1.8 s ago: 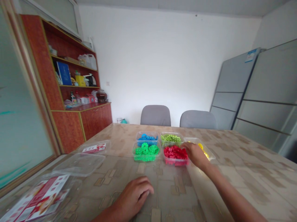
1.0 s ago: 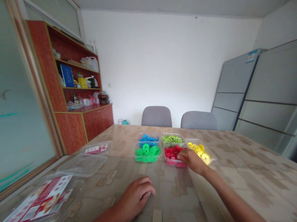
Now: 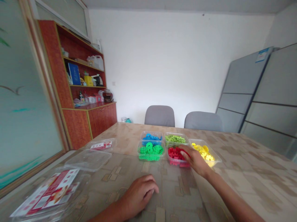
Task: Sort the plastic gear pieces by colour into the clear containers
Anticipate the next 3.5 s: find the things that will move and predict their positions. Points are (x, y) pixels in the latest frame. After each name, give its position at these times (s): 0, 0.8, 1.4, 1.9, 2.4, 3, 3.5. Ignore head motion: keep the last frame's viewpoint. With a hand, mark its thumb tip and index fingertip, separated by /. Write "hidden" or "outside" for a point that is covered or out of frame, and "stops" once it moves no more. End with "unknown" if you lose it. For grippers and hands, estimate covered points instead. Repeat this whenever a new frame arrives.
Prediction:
clear container of dark green gears: (151, 152) (151, 152) (151, 152) (151, 152) (151, 152) (146, 156) (150, 184)
left hand: (151, 190)/(158, 195) (152, 192)/(159, 198) (151, 193)/(157, 198) (150, 187)/(156, 189) (137, 147)/(135, 146) (138, 152)/(136, 143) (133, 181)/(136, 164)
right hand: (182, 152)/(177, 150) (166, 169)/(164, 175) (167, 169)/(166, 176) (165, 174)/(162, 179) (167, 173)/(162, 173) (166, 166)/(163, 161) (163, 167)/(157, 169)

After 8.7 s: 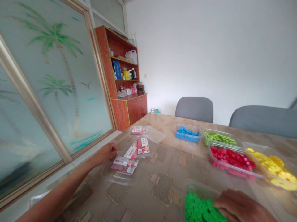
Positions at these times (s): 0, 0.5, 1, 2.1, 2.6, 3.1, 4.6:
clear container of dark green gears: hidden hidden (210, 212) outside outside outside outside
clear lid with maroon and white label: (123, 168) (102, 179) (153, 179) (215, 217) (216, 217) (218, 218) (219, 218)
left hand: (121, 152)/(116, 153) (104, 154)/(103, 158) (141, 144)/(141, 144) (188, 175)/(189, 175) (188, 176)/(187, 178) (189, 178)/(193, 180) (189, 189)/(193, 163)

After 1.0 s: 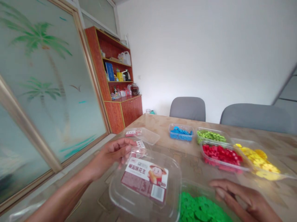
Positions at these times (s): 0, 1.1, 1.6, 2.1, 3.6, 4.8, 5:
clear container of dark green gears: (202, 208) outside outside outside outside (207, 208) (205, 206)
clear lid with maroon and white label: (146, 182) (207, 213) (207, 213) (209, 214) (210, 214) (204, 193) (203, 191)
left hand: (133, 147)/(134, 146) (180, 174)/(182, 174) (181, 175)/(181, 178) (182, 177)/(186, 179) (181, 188)/(185, 162) outside/(192, 175) outside/(190, 175)
right hand: (216, 193)/(209, 189) (226, 194)/(221, 197) (227, 191)/(220, 195) (229, 187)/(222, 197) (236, 193)/(219, 183) (238, 188)/(222, 180) (234, 196)/(220, 180)

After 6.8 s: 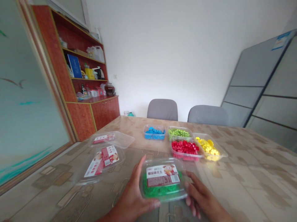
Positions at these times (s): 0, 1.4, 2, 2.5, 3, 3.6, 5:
clear container of dark green gears: (162, 185) (177, 196) (295, 208) (274, 174) (268, 166) (257, 159) hidden
clear container of blue gears: (155, 133) (155, 133) (155, 133) (155, 133) (155, 133) (155, 136) (154, 192)
clear lid with maroon and white label: (162, 176) (176, 186) (292, 197) (273, 166) (266, 157) (259, 153) hidden
left hand: (158, 202)/(143, 158) (156, 208)/(166, 176) outside/(272, 188) outside/(284, 219) (166, 152)/(174, 147) (155, 138)/(153, 137) (105, 145)/(108, 144)
right hand: (184, 179)/(179, 171) outside/(168, 170) outside/(272, 182) (295, 181)/(272, 163) (280, 166)/(268, 156) (208, 163)/(200, 156) (172, 187)/(166, 167)

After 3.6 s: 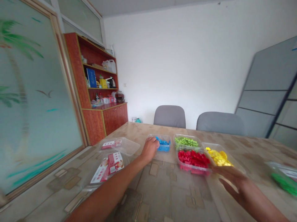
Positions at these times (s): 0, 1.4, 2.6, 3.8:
clear container of blue gears: (161, 144) (158, 208) (159, 210) (160, 210)
clear lid with pink and white label: (101, 171) (101, 171) (101, 171) (94, 195)
clear lid with red and white label: (116, 162) (115, 162) hidden (122, 164)
left hand: (161, 146)/(159, 145) (112, 151)/(114, 150) unknown
right hand: (220, 179)/(211, 170) (178, 204)/(172, 180) stops

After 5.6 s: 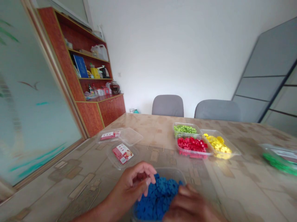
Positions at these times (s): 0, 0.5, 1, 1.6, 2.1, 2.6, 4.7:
clear container of blue gears: (159, 196) (162, 198) (159, 196) (168, 205) (163, 201) (164, 201) (176, 205)
clear lid with pink and white label: hidden hidden (184, 215) (170, 193) (163, 191) (163, 191) (173, 196)
left hand: (155, 178)/(154, 177) (147, 174)/(150, 180) (145, 171)/(148, 179) (144, 164)/(149, 161) (142, 170)/(145, 162) (146, 171)/(145, 173) (162, 209)/(173, 196)

